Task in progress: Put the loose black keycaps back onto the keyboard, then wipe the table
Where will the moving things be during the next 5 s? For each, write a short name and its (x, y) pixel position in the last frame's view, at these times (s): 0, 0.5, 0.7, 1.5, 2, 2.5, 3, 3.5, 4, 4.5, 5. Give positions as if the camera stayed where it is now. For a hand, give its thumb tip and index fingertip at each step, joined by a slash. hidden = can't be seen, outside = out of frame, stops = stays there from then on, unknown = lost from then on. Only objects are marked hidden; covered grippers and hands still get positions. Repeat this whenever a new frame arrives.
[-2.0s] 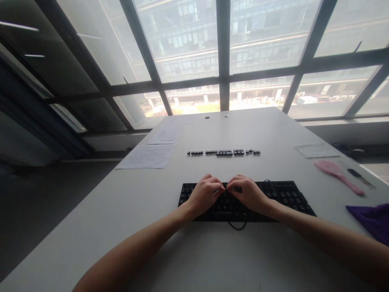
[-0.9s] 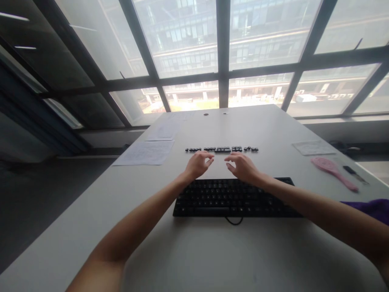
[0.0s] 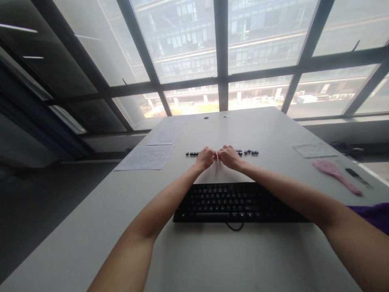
black keycap: (216, 157) (230, 185) (231, 188) (233, 191) (232, 192) (233, 194) hidden hidden hidden hidden hidden
black keycap: (219, 156) (236, 185) (235, 188) (236, 191) (236, 191) (237, 193) hidden hidden hidden hidden hidden
black keycap: (223, 156) (223, 156) (223, 156) (223, 156) (223, 156) (223, 156) (223, 156) (224, 155) (225, 159) (244, 189) (244, 190)
wide black keycap: (228, 156) (228, 156) (228, 156) (228, 156) (228, 156) (228, 156) (228, 156) (228, 154) (232, 158) (251, 187) (249, 187)
left hand: (216, 158)/(218, 158) (230, 185)/(230, 184) (230, 188)/(232, 188) (233, 191)/(235, 193) (232, 192)/(235, 195) (232, 194)/(235, 196) (221, 156)/(223, 154) (223, 155)/(224, 159) (225, 159)/(226, 159) (241, 188)/(243, 190) (242, 190)/(243, 193)
right hand: (220, 157)/(219, 160) (237, 184)/(236, 186) (237, 188)/(236, 190) (236, 190)/(235, 196) (238, 192)/(237, 198) (237, 193)/(239, 199) (234, 158)/(230, 158) (228, 156)/(226, 158) (235, 160)/(232, 160) (253, 186)/(251, 187) (251, 188)/(248, 190)

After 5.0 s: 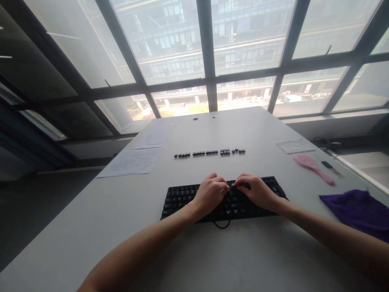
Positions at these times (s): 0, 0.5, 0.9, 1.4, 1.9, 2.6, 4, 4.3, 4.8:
black keycap: (221, 154) (221, 154) (221, 154) (221, 154) (222, 153) (224, 154) (247, 184) stops
black keycap: (225, 154) (225, 154) (225, 154) (225, 154) (225, 152) (234, 158) (250, 183) stops
left hand: (228, 189)/(230, 192) (229, 191)/(231, 195) (229, 193)/(230, 197) (221, 162)/(223, 160) (222, 154)/(223, 157) (223, 155)/(224, 156) (246, 186)/(248, 189) stops
right hand: (237, 186)/(234, 188) (238, 191)/(235, 195) (238, 191)/(236, 195) (236, 162)/(232, 160) (227, 154)/(226, 156) (235, 159)/(234, 160) (252, 185)/(249, 187) (252, 185)/(249, 189) (255, 189)/(250, 190)

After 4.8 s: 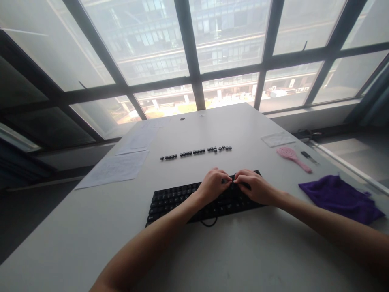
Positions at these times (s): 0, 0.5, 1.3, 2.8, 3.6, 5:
black keycap: (216, 152) (216, 152) (216, 152) (215, 151) (215, 152) (241, 180)
black keycap: (220, 149) (220, 149) (220, 149) (220, 148) (221, 150) (247, 178)
left hand: (231, 182)/(234, 184) (229, 181)/(232, 184) (233, 184)/(235, 187) (214, 151)/(217, 149) (215, 153)/(218, 153) (241, 182)/(243, 185)
right hand: (241, 185)/(235, 186) (241, 185)/(236, 187) (240, 184)/(236, 188) (222, 148)/(219, 149) (222, 150)/(222, 153) (250, 180)/(248, 185)

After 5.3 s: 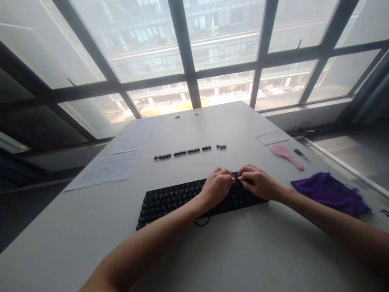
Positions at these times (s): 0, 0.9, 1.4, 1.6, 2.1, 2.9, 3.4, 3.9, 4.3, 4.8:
black keycap: (218, 146) (217, 146) (217, 148) (229, 162) (244, 176) (244, 177) hidden hidden hidden hidden
black keycap: (221, 148) (221, 147) (221, 147) (229, 155) (247, 173) (248, 174) hidden hidden hidden hidden
black keycap: (225, 147) (225, 147) (225, 147) (225, 147) (225, 147) (225, 147) (225, 147) (224, 145) (241, 160) (238, 170)
left hand: (234, 181)/(235, 184) (216, 146)/(218, 142) (217, 149)/(220, 148) (229, 163)/(231, 161) (244, 177)/(247, 177) (245, 180)/(246, 184) (231, 174)/(236, 174) (201, 186)/(205, 186) (205, 191)/(210, 190) (207, 190)/(213, 190)
right hand: (242, 181)/(241, 185) (222, 147)/(221, 147) (222, 148)/(221, 151) (231, 155)/(230, 156) (250, 175)/(248, 177) (250, 178)/(249, 181) (251, 163)/(250, 166) (222, 146)/(224, 146) (241, 160)/(241, 160) (241, 174)/(236, 172)

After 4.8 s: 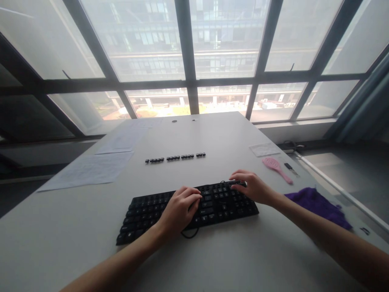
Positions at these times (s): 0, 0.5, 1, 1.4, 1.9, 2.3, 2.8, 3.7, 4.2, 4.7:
black keycap: (231, 181) (225, 184) (224, 193) (224, 195) (224, 198) (223, 199) (232, 193) (246, 184) stops
left hand: (199, 200)/(205, 200) (199, 200)/(205, 201) (226, 196)/(226, 193) (227, 204)/(224, 195) (226, 205)/(223, 196) (225, 205)/(223, 189) (227, 206)/(228, 194) (229, 210)/(233, 198) stops
right hand: (234, 185)/(229, 182) (228, 188)/(226, 187) (228, 198)/(223, 191) (228, 198)/(226, 193) (227, 201)/(226, 198) (227, 203)/(226, 200) (236, 193)/(235, 191) (248, 186)/(246, 190) stops

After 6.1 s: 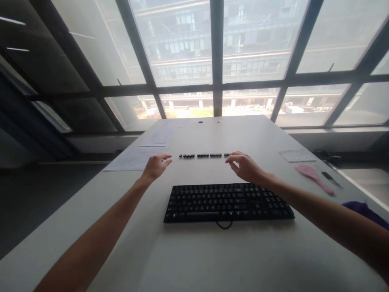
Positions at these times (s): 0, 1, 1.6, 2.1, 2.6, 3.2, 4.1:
black keycap: (181, 156) (173, 171) (173, 189) (172, 189) (173, 189) (174, 189) hidden
black keycap: (185, 156) (180, 160) (182, 185) (182, 186) (182, 188) (183, 189) hidden
left hand: (172, 160)/(173, 157) (175, 172)/(176, 170) (176, 189)/(177, 187) (175, 190)/(179, 188) (174, 190)/(179, 190) (173, 192)/(179, 193) (174, 173)/(177, 171)
right hand: (231, 163)/(225, 165) (181, 162)/(179, 163) (182, 185)/(184, 186) (183, 185)/(184, 186) (184, 188)/(184, 191) (184, 190)/(185, 195) (196, 168)/(191, 170)

